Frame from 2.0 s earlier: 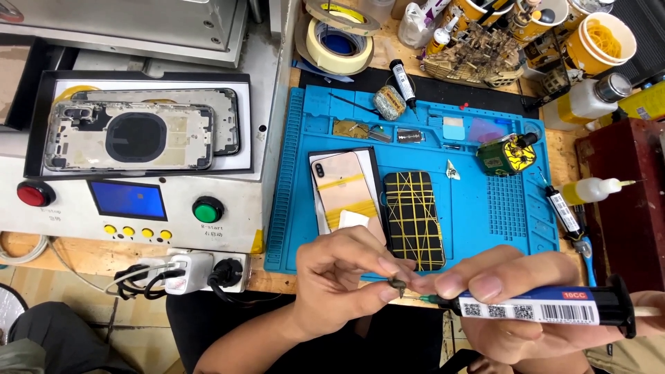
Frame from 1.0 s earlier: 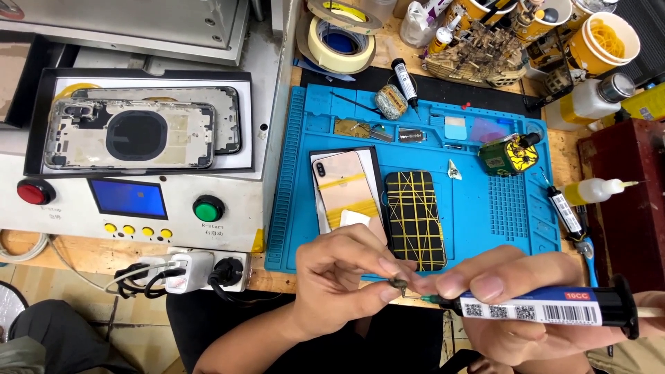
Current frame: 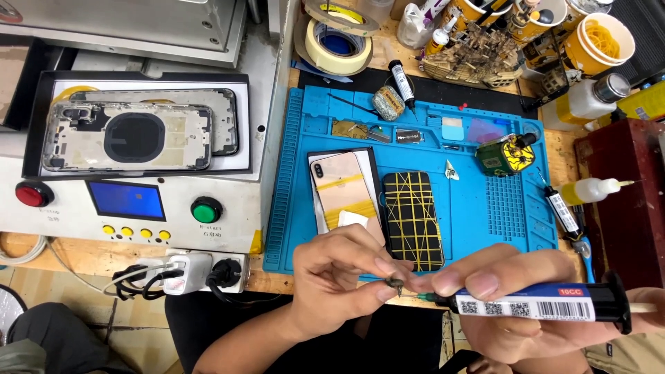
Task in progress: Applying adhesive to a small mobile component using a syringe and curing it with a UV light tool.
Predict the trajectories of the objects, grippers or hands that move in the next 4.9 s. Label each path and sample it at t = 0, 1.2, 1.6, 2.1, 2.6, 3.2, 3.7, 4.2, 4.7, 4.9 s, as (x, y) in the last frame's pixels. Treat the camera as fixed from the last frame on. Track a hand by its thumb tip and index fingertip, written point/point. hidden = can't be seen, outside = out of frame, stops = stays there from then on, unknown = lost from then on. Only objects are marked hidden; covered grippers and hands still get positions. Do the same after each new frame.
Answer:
black adhesive syringe with blue and white 10CC label: (529, 302) (527, 294) (526, 289) (525, 290) (527, 290) (529, 290) stops
right hand: (600, 325)/(481, 278) (601, 310)/(485, 272) (600, 312)/(489, 267) (600, 312)/(482, 270) (603, 312)/(486, 270) (603, 312)/(486, 271) (602, 314)/(489, 270) (609, 315)/(486, 270) (613, 314)/(493, 267) (612, 313)/(494, 266)

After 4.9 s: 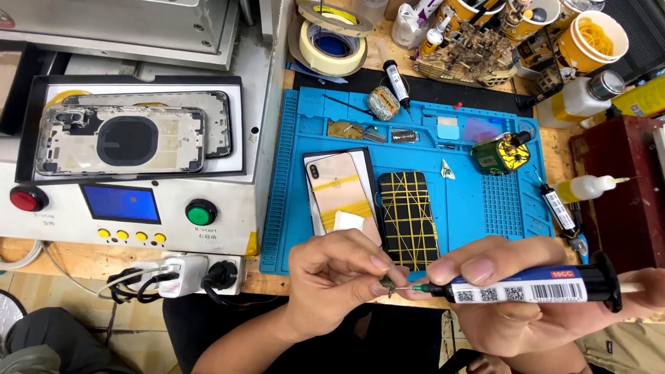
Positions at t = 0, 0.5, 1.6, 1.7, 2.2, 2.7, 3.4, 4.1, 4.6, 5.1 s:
black adhesive syringe with blue and white 10CC label: (522, 287) (521, 289) (516, 287) (518, 286) (521, 284) (521, 284) (510, 287) stops
left hand: (385, 290)/(381, 267) (387, 290)/(386, 266) (382, 288)/(386, 262) (382, 290)/(389, 261) (386, 288)/(394, 264) (386, 290)/(396, 265) (380, 288)/(383, 261) stops
right hand: (598, 311)/(483, 265) (600, 316)/(487, 265) (592, 315)/(482, 264) (592, 315)/(486, 264) (596, 309)/(482, 262) (595, 306)/(481, 262) (589, 313)/(481, 265) (591, 310)/(478, 265) (581, 311)/(474, 263) (590, 312)/(479, 267)

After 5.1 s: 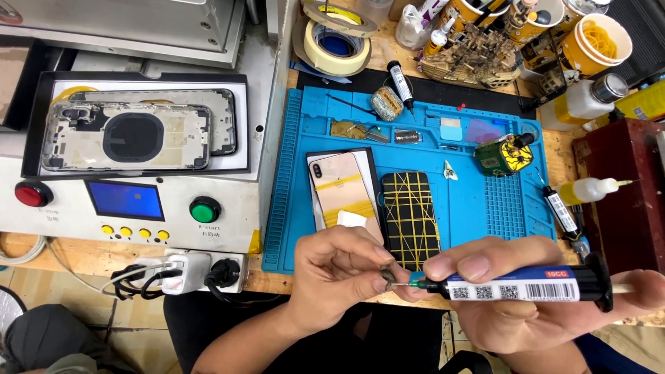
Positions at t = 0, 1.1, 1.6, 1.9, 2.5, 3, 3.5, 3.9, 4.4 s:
black adhesive syringe with blue and white 10CC label: (515, 284) (525, 238) (523, 244) stops
small dark phone component: (387, 276) (366, 223) (344, 230) (372, 221) (347, 215) (352, 224) stops
UV light tool wrapped in yellow-green tape: (504, 156) (504, 156) (514, 164) (460, 159) (411, 189) (407, 205) (410, 209) (404, 206) (404, 203)
left hand: (386, 285)/(386, 260) (370, 234)/(374, 209) (347, 246)/(356, 216) (370, 232)/(370, 209) (360, 226)/(342, 206) (359, 237)/(348, 214) (357, 237)/(349, 214) (357, 238)/(344, 209) (356, 236)/(343, 206)
right hand: (598, 312)/(485, 267) (515, 233)/(546, 195) (497, 174)/(542, 137) (464, 177)/(492, 127) (428, 222)/(449, 150) (429, 234)/(442, 160) (431, 240)/(445, 162) (425, 236)/(441, 161) (424, 230)/(441, 159)

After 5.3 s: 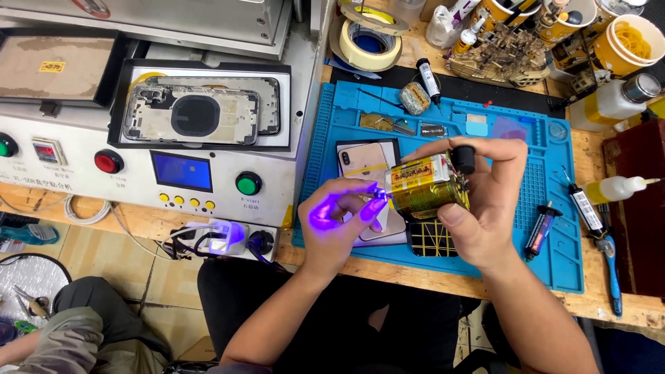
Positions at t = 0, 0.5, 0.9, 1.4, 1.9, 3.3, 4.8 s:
right hand: (442, 206)/(462, 142) (448, 196)/(469, 134) (444, 197)/(463, 135) (445, 198)/(469, 134) (445, 197)/(467, 137) (447, 197)/(471, 138) (441, 187)/(478, 138)

